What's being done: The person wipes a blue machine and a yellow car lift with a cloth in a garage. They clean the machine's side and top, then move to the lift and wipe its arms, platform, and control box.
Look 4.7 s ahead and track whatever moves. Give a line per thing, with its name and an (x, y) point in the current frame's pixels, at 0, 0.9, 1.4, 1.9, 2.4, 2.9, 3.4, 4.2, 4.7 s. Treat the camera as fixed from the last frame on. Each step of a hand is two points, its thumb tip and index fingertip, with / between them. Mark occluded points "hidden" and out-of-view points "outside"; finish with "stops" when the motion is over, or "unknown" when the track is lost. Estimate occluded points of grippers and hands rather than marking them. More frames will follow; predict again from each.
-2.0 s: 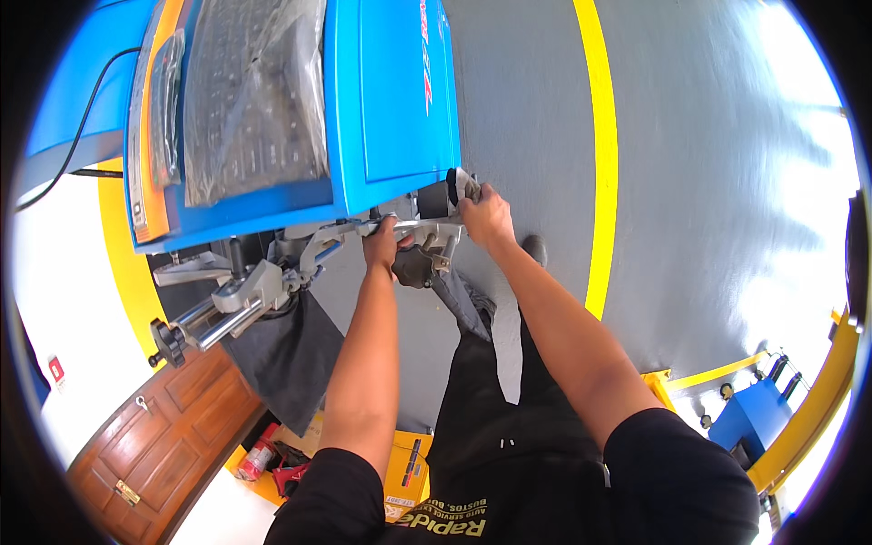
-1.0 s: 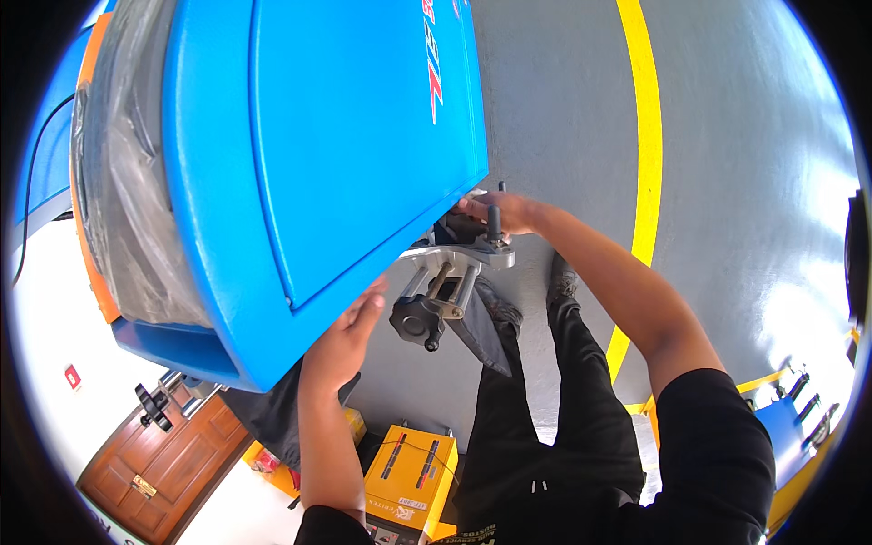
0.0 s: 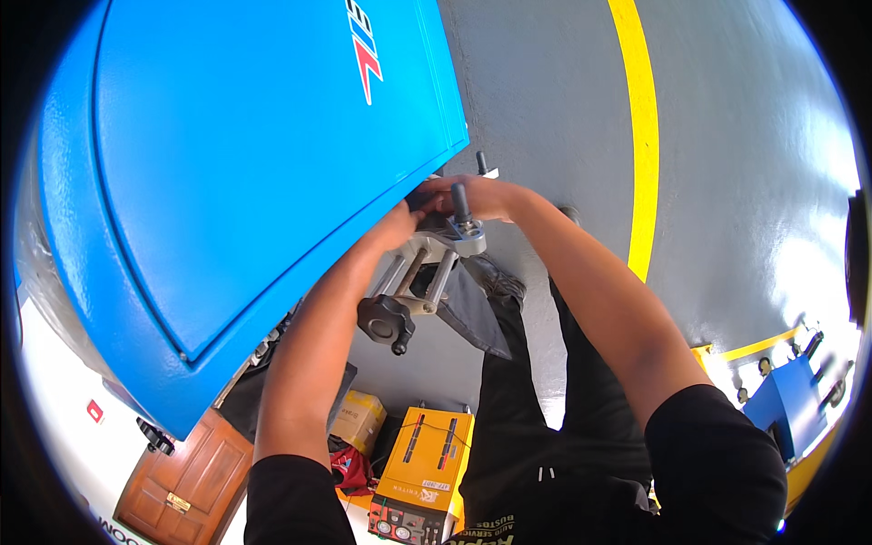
gray and black cloth: (422, 200) (432, 200) (432, 195) (498, 187) (460, 273) (431, 208) (459, 196) (379, 243) (393, 238)
left hand: (424, 215)/(399, 189) (432, 214)/(406, 191) (410, 222)/(411, 195) (350, 305)/(349, 284) (412, 332)/(419, 318) (399, 347)/(407, 326) (405, 335)/(413, 311) (393, 248)/(403, 250) (400, 241)/(394, 231)
right hand: (434, 210)/(415, 191) (462, 188)/(453, 191) (436, 195)/(438, 193) (507, 196)/(498, 180) (466, 290)/(459, 277) (464, 212)/(434, 215) (473, 213)/(473, 195) (379, 242)/(387, 236) (395, 246)/(395, 234)

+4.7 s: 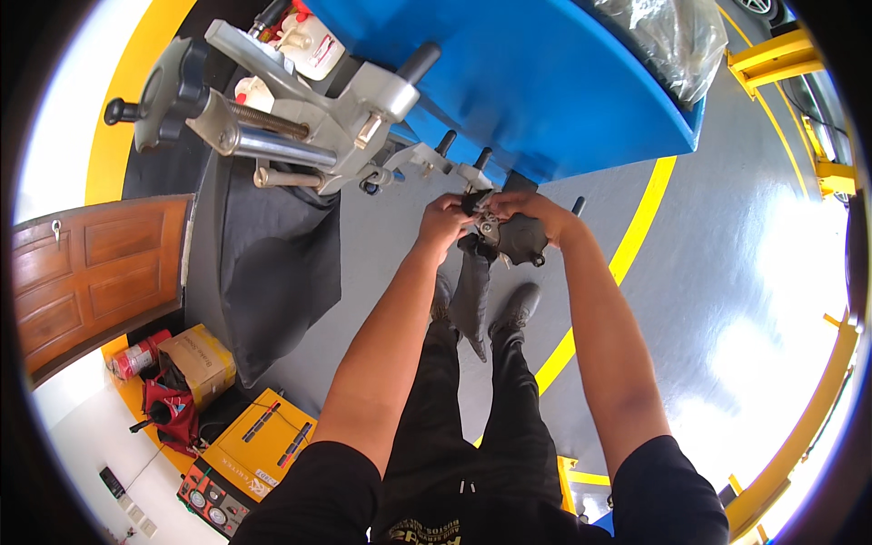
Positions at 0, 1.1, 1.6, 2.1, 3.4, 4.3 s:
gray and black cloth: (477, 204) (460, 207) (465, 242) (471, 284) (546, 216) (441, 312)
left hand: (474, 211)/(467, 202) (469, 222)/(453, 204) (491, 257)/(500, 245) (478, 270)/(473, 256) (517, 314)/(515, 305) (431, 311)/(438, 304)
right hand: (496, 207)/(487, 202) (567, 254)/(557, 243) (525, 272)/(514, 265) (523, 288)/(519, 275) (544, 222)/(545, 213) (448, 321)/(452, 307)

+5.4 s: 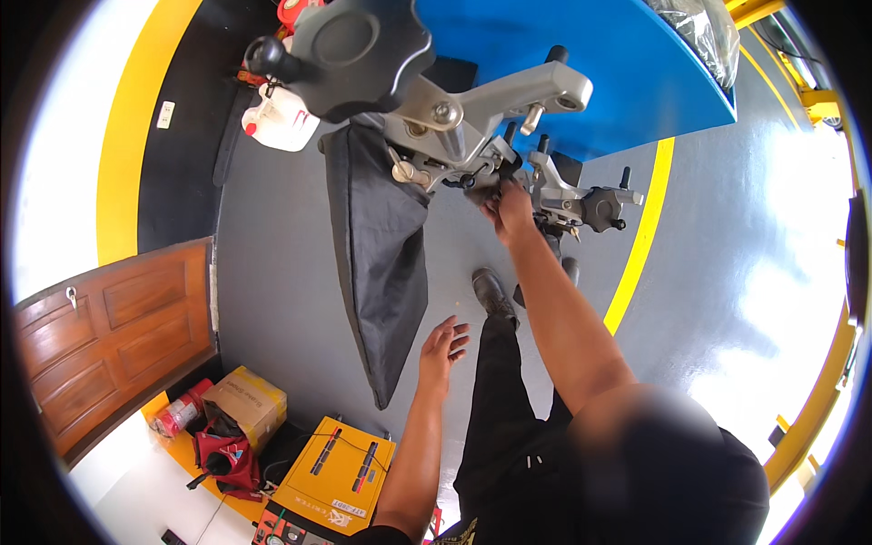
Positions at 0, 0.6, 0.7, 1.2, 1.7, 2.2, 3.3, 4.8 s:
gray and black cloth: (490, 188) (482, 184) (487, 186) (503, 231) (486, 172) (512, 177) (466, 180) (539, 239)
left hand: (450, 327)/(457, 318) (473, 290)/(479, 281) (478, 282)/(484, 273) (485, 230)/(487, 218) (498, 188)/(479, 162) (509, 186)/(502, 164) (477, 170)/(476, 167) (543, 286)/(517, 236)
right hand: (496, 184)/(487, 183) (494, 172)/(496, 158) (490, 176)/(489, 165) (503, 246)/(494, 227) (557, 298)/(545, 292) (575, 292)/(561, 284) (564, 308)/(554, 303) (530, 243)/(534, 212)

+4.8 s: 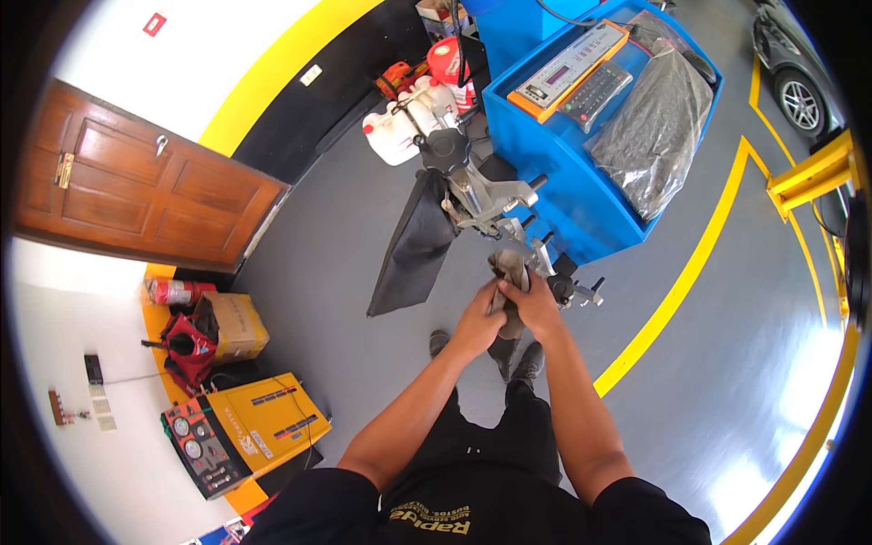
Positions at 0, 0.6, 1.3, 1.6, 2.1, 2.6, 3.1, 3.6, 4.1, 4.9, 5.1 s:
gray and black cloth: (511, 283) (521, 237) (500, 221) (503, 211) (491, 229) (539, 201) (442, 248) (456, 136) hidden hidden hidden
left hand: (499, 310)/(499, 276) (333, 354)/(350, 340) (179, 372)/(191, 393) (108, 267)/(137, 375) (116, 203)/(98, 219) (206, 135)/(198, 148) (339, 166)/(366, 170) (442, 124)/(468, 123) (472, 187)/(481, 191) (493, 182)/(505, 197) (485, 181)/(501, 189)
right hand: (503, 282)/(518, 271) (504, 238)/(520, 232) (491, 223)/(518, 215) (496, 211)/(520, 203) (497, 228)/(505, 217) (516, 226)/(542, 191) (443, 265)/(462, 244) (367, 177)/(408, 173) (339, 177)/(366, 180) (348, 179)/(369, 186) (351, 182)/(372, 188)

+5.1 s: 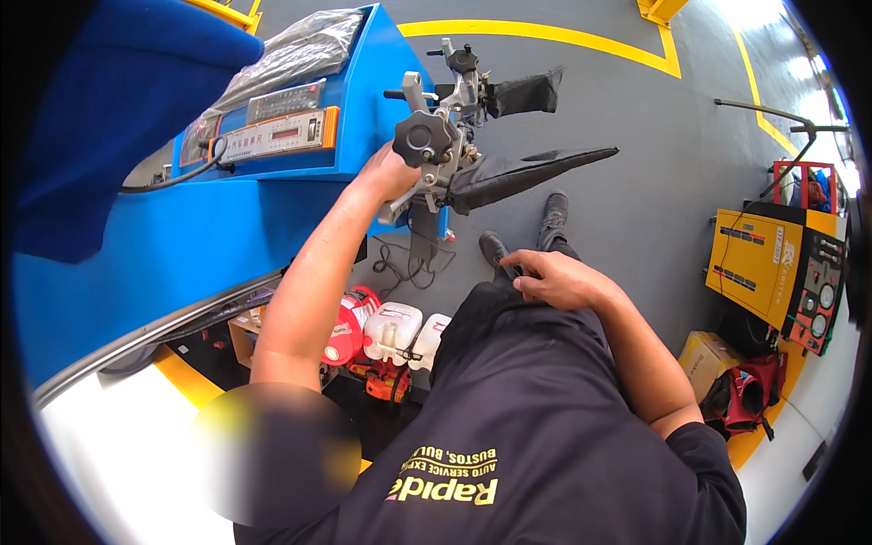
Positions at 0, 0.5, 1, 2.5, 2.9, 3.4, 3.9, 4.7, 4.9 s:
gray and black cloth: hidden (403, 187) (420, 208) (465, 193) (457, 205) (462, 213) (445, 224) (448, 238) (450, 240)
left hand: (425, 164)/(422, 151) (394, 218)/(399, 211) (407, 214)/(410, 202) (459, 192)/(458, 187) (442, 208)/(440, 201) (437, 213)/(442, 212) (451, 221)/(446, 223) (439, 210)/(432, 212) (437, 216)/(426, 216)
right hand: (520, 282)/(509, 264) (524, 293)/(515, 274) (528, 286)/(519, 267) (555, 291)/(552, 272) (549, 293)/(542, 276) (568, 297)/(567, 282) (550, 291)/(546, 276) (615, 280)/(607, 265) (661, 256)/(650, 241)

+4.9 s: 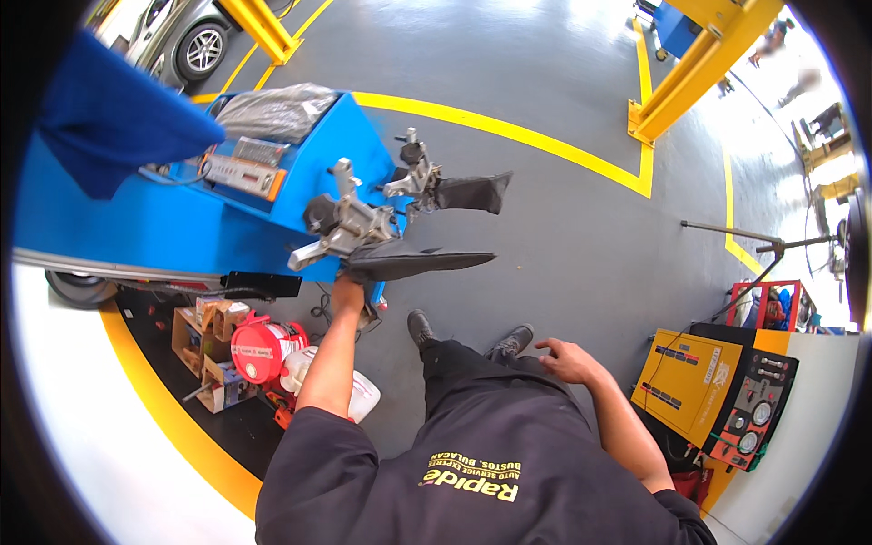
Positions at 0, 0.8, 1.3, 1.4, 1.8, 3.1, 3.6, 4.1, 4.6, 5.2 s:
gray and black cloth: (365, 302) (453, 266) (505, 243) (503, 181) outside outside outside outside outside outside
left hand: (359, 279)/(352, 277) (513, 310)/(508, 315) (516, 238)/(506, 247) (510, 170)/(496, 179) outside/(479, 1) outside outside outside outside outside
right hand: (542, 360)/(538, 345) (647, 225)/(639, 224) (628, 126)/(622, 130) (611, 96)/(605, 100) outside outside outside outside outside outside

